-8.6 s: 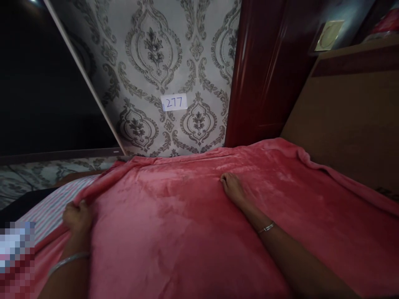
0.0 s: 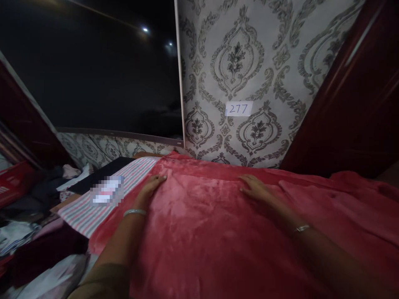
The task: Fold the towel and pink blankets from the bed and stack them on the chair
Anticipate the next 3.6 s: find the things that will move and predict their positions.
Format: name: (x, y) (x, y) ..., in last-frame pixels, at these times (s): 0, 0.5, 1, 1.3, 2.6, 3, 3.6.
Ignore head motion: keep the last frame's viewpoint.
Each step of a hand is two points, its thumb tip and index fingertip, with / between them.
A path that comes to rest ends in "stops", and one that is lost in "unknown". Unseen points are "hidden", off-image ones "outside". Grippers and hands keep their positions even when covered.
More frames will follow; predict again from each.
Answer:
pink fleece blanket: (240, 228) (235, 219) (235, 221) (233, 219) (226, 209) (221, 210) (221, 211)
left hand: (169, 175)/(168, 179) (161, 172)/(160, 173) (164, 174)/(162, 177) (165, 175)/(164, 177) (161, 167)/(159, 169) (144, 195)/(141, 200) (131, 212)/(125, 221)
right hand: (240, 188)/(236, 179) (237, 180)/(235, 179) (240, 181)/(238, 183) (241, 182)/(239, 184) (227, 174)/(230, 174) (226, 175)/(229, 175) unknown

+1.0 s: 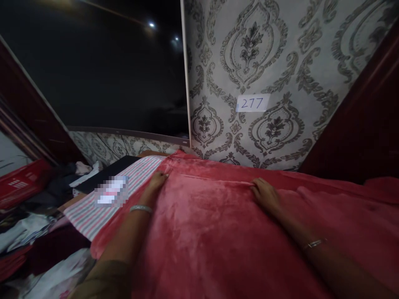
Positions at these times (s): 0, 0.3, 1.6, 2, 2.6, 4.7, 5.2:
pink fleece blanket: (246, 231) (243, 228) (236, 215) (230, 216) (231, 218) (231, 223) (243, 234)
left hand: (168, 175)/(167, 178) (170, 176)/(169, 177) (166, 166)/(164, 169) (147, 197)/(145, 202) (133, 215)/(127, 225) (138, 218)/(139, 200) unknown
right hand: (252, 185)/(250, 186) (253, 185)/(251, 187) (237, 175)/(239, 176) (236, 176)/(239, 177) unknown

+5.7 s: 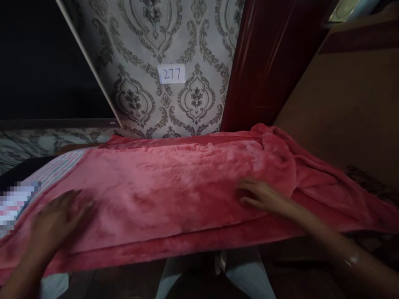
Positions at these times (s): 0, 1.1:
pink fleece blanket: (193, 191) (188, 169)
left hand: (93, 206)/(91, 195) (240, 169)/(242, 169)
right hand: (239, 195)/(232, 191) (288, 194)/(281, 188)

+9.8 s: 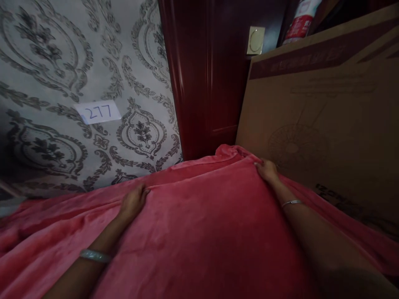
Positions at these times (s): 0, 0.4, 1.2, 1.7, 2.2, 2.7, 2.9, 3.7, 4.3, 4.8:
pink fleece blanket: (181, 233) (183, 227) (163, 242) (162, 246) (171, 240) (160, 247) (169, 248) (150, 262) (138, 266) (136, 268)
left hand: (149, 190)/(149, 194) (150, 191)/(149, 195) (139, 202)/(126, 207) (122, 207)/(113, 213) (126, 201)/(119, 206) (127, 192)/(126, 196) (137, 195)/(135, 200) (82, 228)/(86, 221) (75, 227)/(76, 225) (61, 233)/(65, 234)
right hand: (252, 164)/(253, 163) (251, 166)/(254, 168) (251, 168)/(256, 173) (255, 168)/(260, 170) (261, 171)/(264, 176) (295, 178)/(296, 176) unknown

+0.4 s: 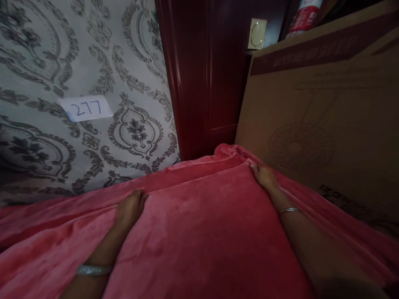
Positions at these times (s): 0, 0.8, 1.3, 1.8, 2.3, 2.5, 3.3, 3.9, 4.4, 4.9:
pink fleece blanket: (181, 233) (160, 250) (158, 255) (168, 248) (156, 257) (166, 256) (144, 274) (131, 279) (129, 281) (132, 275)
left hand: (145, 194)/(144, 199) (132, 207)/(118, 213) (113, 213)/(104, 220) (118, 207)/(111, 212) (120, 196)/(118, 201) (130, 200)/(129, 205) (67, 238)/(73, 230) (59, 238)/(61, 235) (42, 246)/(48, 245) (37, 235)/(39, 238)
right hand: (251, 167)/(254, 168) (251, 168)/(256, 173) (255, 168)/(259, 170) (262, 171)/(264, 177) (297, 179)/(298, 176) unknown

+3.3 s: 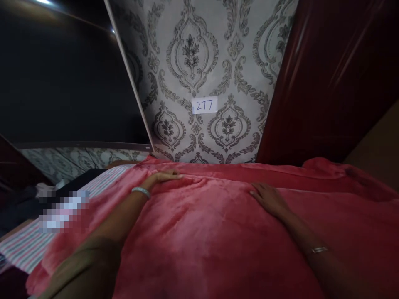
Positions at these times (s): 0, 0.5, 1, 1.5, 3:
pink fleece blanket: (218, 228) (210, 225) (209, 226) (208, 224) (229, 221)
left hand: (180, 180)/(180, 177) (177, 177)/(175, 177) (171, 178)/(169, 179) (163, 172)/(162, 174) unknown
right hand: (250, 190)/(249, 185) (252, 191)/(251, 185) (253, 189)/(252, 183) (254, 189)/(251, 183) outside

